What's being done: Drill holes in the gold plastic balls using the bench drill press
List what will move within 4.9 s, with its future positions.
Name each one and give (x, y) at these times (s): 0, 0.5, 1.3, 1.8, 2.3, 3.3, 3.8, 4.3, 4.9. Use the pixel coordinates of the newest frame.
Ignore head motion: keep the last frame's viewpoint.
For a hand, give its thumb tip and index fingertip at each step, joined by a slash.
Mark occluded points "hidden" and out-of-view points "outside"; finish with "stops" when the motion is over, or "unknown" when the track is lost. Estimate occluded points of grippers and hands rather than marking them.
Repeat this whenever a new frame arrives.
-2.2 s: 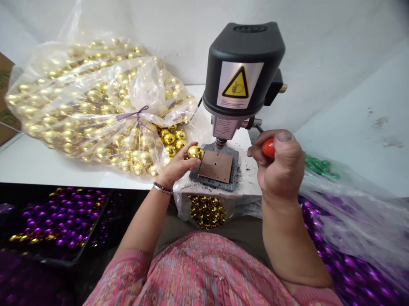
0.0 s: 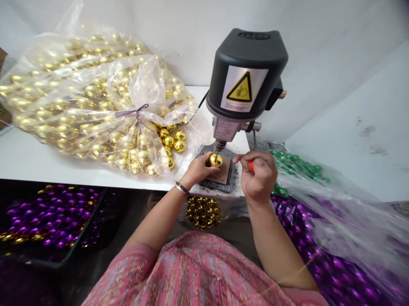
drill press lever with red knob: (252, 167) (277, 141) (272, 147) (271, 148) (264, 154) (247, 167) (283, 130) (277, 139) (272, 145)
gold plastic ball: (215, 161) (201, 203) hidden hidden hidden hidden hidden hidden hidden
gold plastic ball: (180, 146) (180, 146) (196, 151) (211, 158) (216, 160) (216, 161) (211, 178) hidden hidden
left hand: (218, 169)/(217, 156) (199, 165)/(201, 155) (199, 155)/(199, 142) (213, 165)/(211, 151) (216, 169)/(219, 155) (218, 169)/(219, 158) (210, 186)/(215, 166) (169, 153)/(165, 151) (198, 156)/(200, 147)
right hand: (258, 156)/(246, 157) (291, 124)/(267, 138) (281, 133)/(258, 143) (284, 134)/(257, 144) (268, 142)/(252, 152) (251, 160)/(241, 161) (300, 111)/(276, 130) (292, 124)/(266, 139) (286, 132)/(258, 142)

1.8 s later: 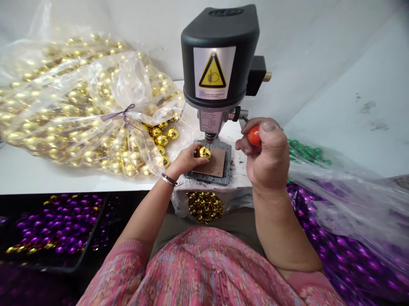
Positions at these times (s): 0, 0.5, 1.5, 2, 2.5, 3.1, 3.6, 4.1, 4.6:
drill press lever with red knob: (255, 136) (250, 144) (237, 158) (265, 116) (259, 127) (256, 133) (255, 136) (253, 137) (244, 153)
gold plastic ball: (204, 153) (210, 155) (210, 156) (206, 174) hidden hidden hidden hidden hidden
gold plastic ball: hidden hidden hidden hidden hidden (191, 152) (201, 152) (207, 154) (210, 155)
left hand: (207, 160)/(204, 147) (211, 164)/(213, 150) (212, 164)/(213, 152) (205, 182)/(209, 161) (163, 152)/(159, 151) (190, 153)/(193, 144) (205, 158)/(195, 148) (209, 162)/(207, 147) (212, 164)/(212, 146)
right hand: (265, 120)/(242, 134) (252, 130)/(239, 143) (240, 151)/(232, 153) (279, 94)/(258, 117) (272, 108)/(249, 128) (267, 118)/(243, 132) (265, 122)/(242, 134) (263, 125)/(242, 135) (244, 138)/(237, 150)

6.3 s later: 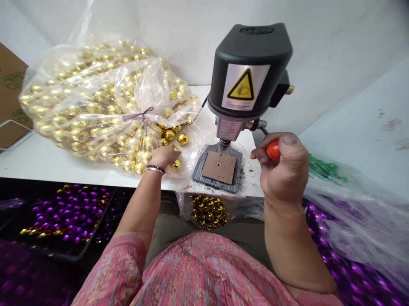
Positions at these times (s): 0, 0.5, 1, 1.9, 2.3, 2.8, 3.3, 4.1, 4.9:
drill press lever with red knob: (273, 150) (270, 153) (269, 154) (267, 156) (265, 158) (258, 164) (257, 165) (281, 141) (276, 148)
gold plastic ball: (176, 150) (192, 157) (196, 154) (218, 158) (223, 160) (222, 160) (220, 161) hidden hidden
gold plastic ball: (175, 165) (175, 165) (175, 165) (175, 165) (175, 165) (175, 165) (175, 165) (172, 167) (187, 160)
left hand: (179, 152)/(174, 151) (190, 152)/(189, 155) (198, 152)/(200, 149) (219, 163)/(214, 151) (222, 168)/(220, 153) (223, 168)/(222, 156) (224, 168)/(222, 157) (172, 166)/(172, 164) (188, 164)/(189, 157)
right hand: (283, 135)/(261, 147) (278, 140)/(258, 150) (276, 142)/(257, 151) (277, 145)/(255, 151) (270, 146)/(254, 155) (260, 157)/(249, 160) (262, 156)/(250, 157) (298, 124)/(270, 139) (288, 135)/(264, 144)

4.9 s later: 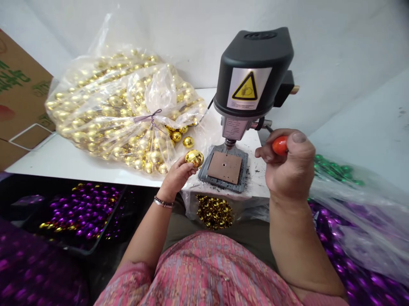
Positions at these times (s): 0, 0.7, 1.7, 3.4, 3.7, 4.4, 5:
drill press lever with red knob: (281, 145) (280, 146) (262, 162) (279, 148) (277, 150) (275, 151) (272, 154)
gold plastic ball: (194, 158) (220, 158) (226, 160) hidden hidden hidden hidden
gold plastic ball: (189, 142) (189, 142) (189, 142) (189, 142) (197, 145) (220, 157) (226, 160)
left hand: (194, 163)/(196, 156) (222, 163)/(215, 153) (227, 169)/(225, 155) (188, 138)/(189, 142) unknown
right hand: (293, 132)/(269, 142) (296, 134)/(265, 144) (265, 151)/(256, 160) (286, 134)/(268, 146) (285, 136)/(265, 147) (283, 138)/(263, 149) (278, 142)/(261, 152)

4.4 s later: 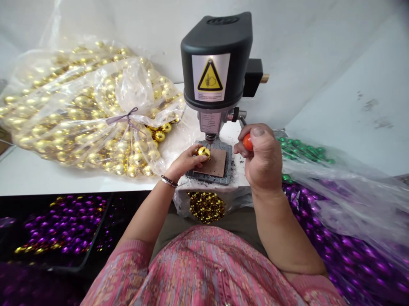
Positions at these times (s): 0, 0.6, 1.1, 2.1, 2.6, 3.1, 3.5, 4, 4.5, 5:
drill press lever with red knob: (249, 142) (247, 146) (242, 153) (261, 114) (257, 122) (257, 129) (254, 134) (253, 138) stops
gold plastic ball: (204, 153) (211, 154) (209, 155) (199, 165) hidden hidden hidden hidden hidden hidden
gold plastic ball: hidden hidden hidden hidden hidden hidden (178, 160) (182, 159) (197, 159) (203, 156)
left hand: (207, 156)/(204, 145) (212, 163)/(211, 146) (214, 164)/(213, 147) (211, 173)/(211, 157) (107, 166)/(106, 164) (147, 151)/(140, 146) (161, 155)/(157, 146) (185, 164)/(179, 153) (199, 166)/(195, 152) (204, 163)/(201, 150)
right hand: (254, 128)/(239, 141) (250, 133)/(238, 144) (243, 144)/(234, 151) (273, 85)/(264, 111) (272, 103)/(256, 125) (268, 114)/(248, 129) (266, 123)/(245, 131) (266, 126)/(243, 135) (262, 126)/(240, 135) (262, 127)/(239, 135)

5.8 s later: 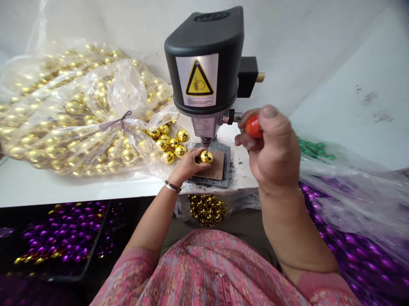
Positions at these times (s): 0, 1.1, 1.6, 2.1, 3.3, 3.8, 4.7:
drill press lever with red knob: (254, 126) (240, 158) (235, 161) (247, 147) (245, 152) stops
gold plastic ball: (183, 135) (183, 135) (183, 135) (183, 135) (185, 137) (193, 155) outside
left hand: (208, 165)/(208, 151) (211, 167)/(211, 152) (211, 168)/(211, 153) (211, 171)/(210, 155) (189, 141)/(184, 137) (190, 153)/(195, 152) (99, 167)/(106, 165)
right hand: (271, 104)/(245, 130) (239, 140)/(237, 157) (238, 150)/(230, 156) (251, 130)/(240, 149) (249, 138)/(235, 150) stops

